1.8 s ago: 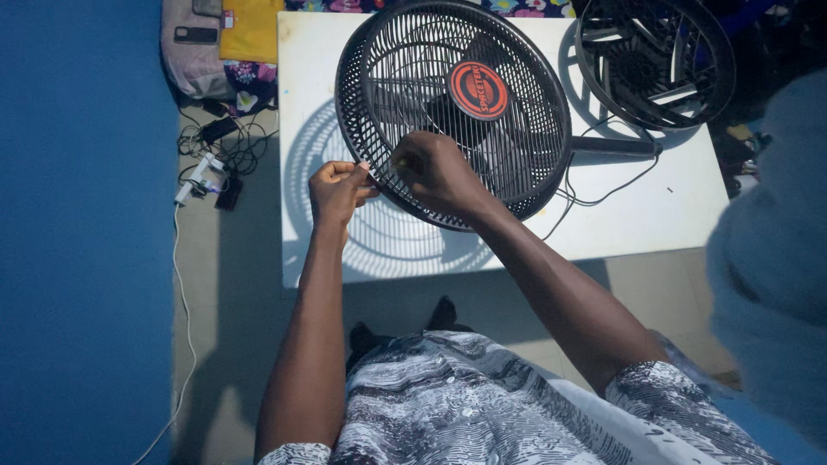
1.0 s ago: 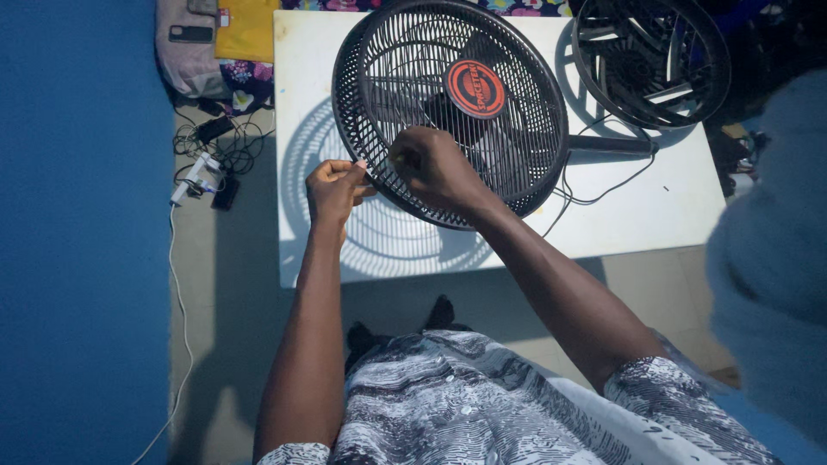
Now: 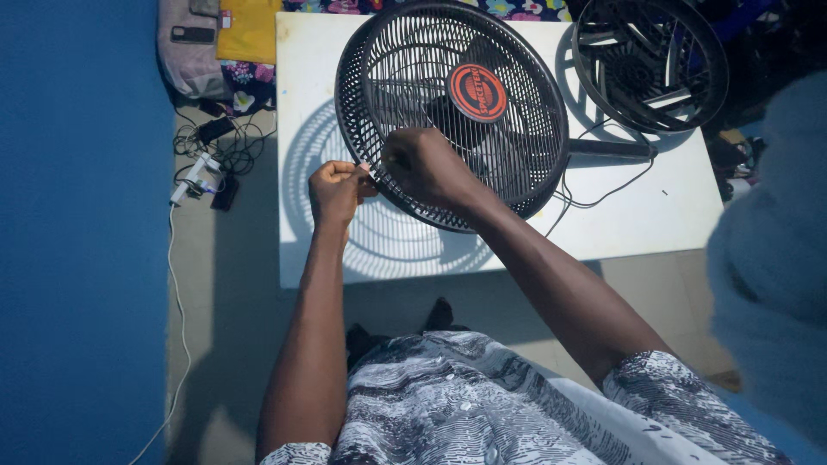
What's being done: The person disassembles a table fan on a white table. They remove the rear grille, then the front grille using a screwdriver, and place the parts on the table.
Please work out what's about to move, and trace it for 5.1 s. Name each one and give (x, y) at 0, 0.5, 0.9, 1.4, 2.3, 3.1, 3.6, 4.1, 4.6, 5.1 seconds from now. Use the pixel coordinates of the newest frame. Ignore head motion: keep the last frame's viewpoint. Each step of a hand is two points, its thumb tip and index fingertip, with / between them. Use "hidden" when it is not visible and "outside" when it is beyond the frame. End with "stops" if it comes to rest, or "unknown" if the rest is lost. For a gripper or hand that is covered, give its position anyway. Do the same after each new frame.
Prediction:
small yellow-handled screwdriver: (389, 159) (388, 163) (387, 165) (384, 160) (376, 160) stops
left hand: (367, 166)/(361, 171) (386, 183)/(373, 173) (380, 177)/(371, 163) (378, 174)/(369, 166) (359, 154)/(361, 170) stops
right hand: (395, 164)/(393, 163) (397, 169)/(394, 165) (387, 173)/(391, 164) (377, 156)/(397, 166) (376, 170)/(388, 151) (376, 177)/(374, 152) (387, 180)/(382, 147) (380, 181)/(380, 162) (378, 173)/(377, 137) (373, 162)/(380, 148)

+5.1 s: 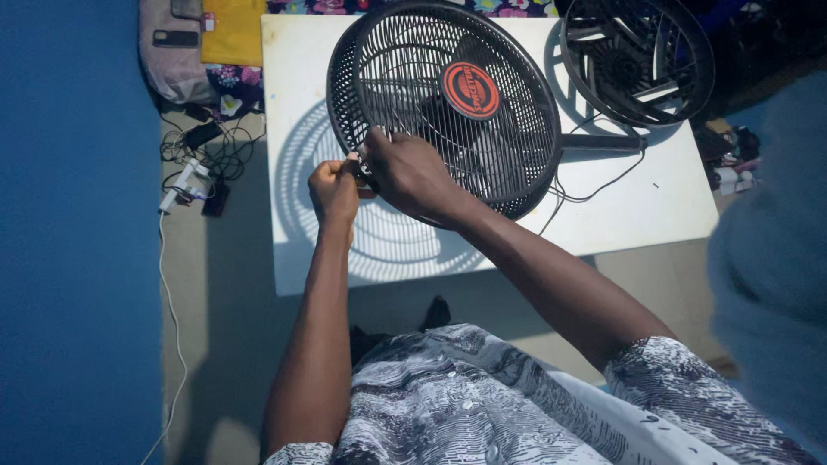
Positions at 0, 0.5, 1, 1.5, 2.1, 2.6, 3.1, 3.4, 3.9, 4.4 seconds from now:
small yellow-handled screwdriver: (367, 158) (367, 158) (370, 155) (367, 155) (372, 158) (371, 159) (371, 164) (372, 165) (376, 168) (425, 137)
left hand: (352, 154)/(355, 170) (351, 153)/(354, 168) (352, 154)/(356, 168) (350, 155)/(354, 170) (352, 154)/(354, 170) (353, 158)/(353, 168) (365, 179)/(353, 171) (375, 185)/(363, 174) (363, 186)/(361, 181) (375, 170)/(372, 168)
right hand: (368, 164)/(374, 149) (370, 170)/(374, 142) (376, 165)/(377, 139) (372, 164)/(380, 143) (381, 171)/(377, 137) (377, 170)/(379, 131) (375, 183)/(376, 147) (372, 182)/(375, 149) (372, 184)/(373, 149) (423, 136)/(422, 127)

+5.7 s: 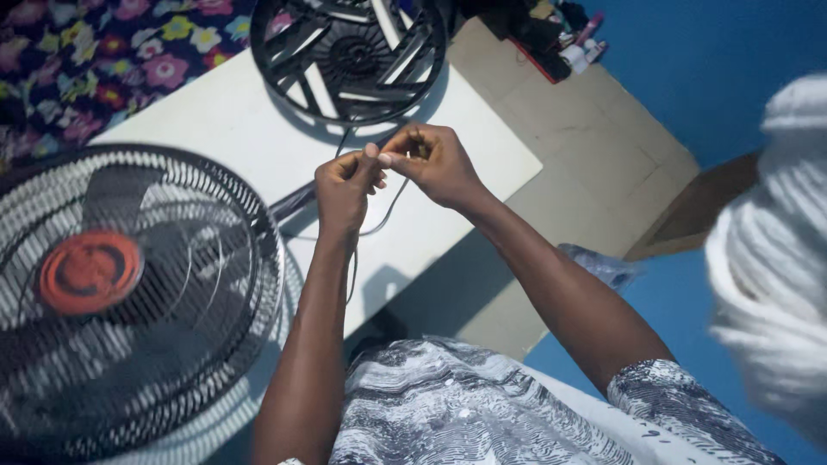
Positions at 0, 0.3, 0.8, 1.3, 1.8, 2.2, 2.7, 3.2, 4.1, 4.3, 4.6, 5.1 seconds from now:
small yellow-handled screwdriver: (413, 150) (469, 93) (484, 119) (471, 147) (475, 146) (489, 135) (452, 129) (273, 223) outside outside outside outside
small dark screw: (380, 158) (430, 102) (458, 130) (453, 160) stops
left hand: (371, 142)/(384, 165) (397, 91)/(411, 103) (453, 152)/(437, 131) (460, 182)/(455, 161) (459, 176)/(452, 156) (453, 168)/(439, 136) (366, 199)/(349, 171) (162, 353)/(118, 326) outside outside outside outside
right hand: (385, 158)/(388, 157) (433, 95)/(435, 98) (465, 123)/(465, 124) (461, 151)/(459, 151) (464, 150)/(462, 148) (481, 136)/(478, 132) (448, 131)/(449, 129) (252, 229)/(259, 223) outside outside outside outside

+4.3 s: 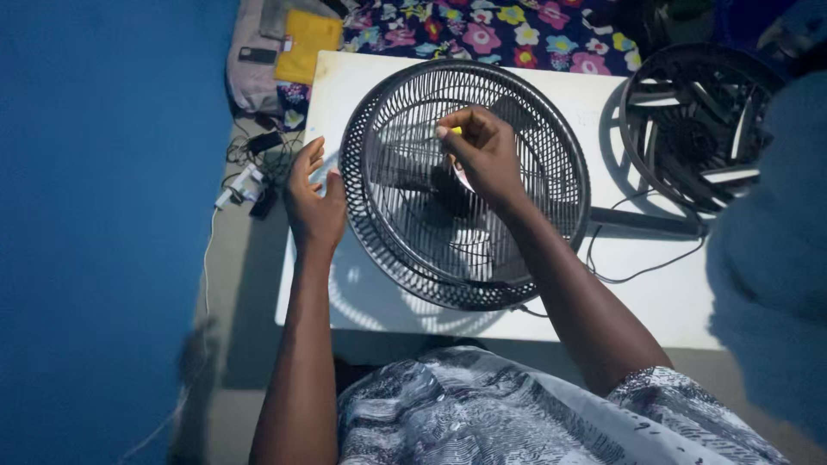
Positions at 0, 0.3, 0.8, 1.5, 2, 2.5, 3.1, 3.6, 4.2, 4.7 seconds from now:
small yellow-handled screwdriver: (450, 130) (416, 129) (433, 155) (399, 121) (377, 97) (368, 103) (361, 105) (360, 104) stops
left hand: (335, 172)/(320, 141) (352, 149)/(321, 120) (374, 153)/(340, 146) (364, 151)/(348, 149) (348, 130)/(354, 128) (348, 131)/(354, 122) stops
right hand: (442, 132)/(444, 133) (408, 132)/(411, 133) (431, 152)/(434, 152) (392, 122)/(397, 120) (363, 98)/(369, 97) (363, 110)/(368, 106) (358, 108)/(361, 103) (357, 111)/(358, 104) stops

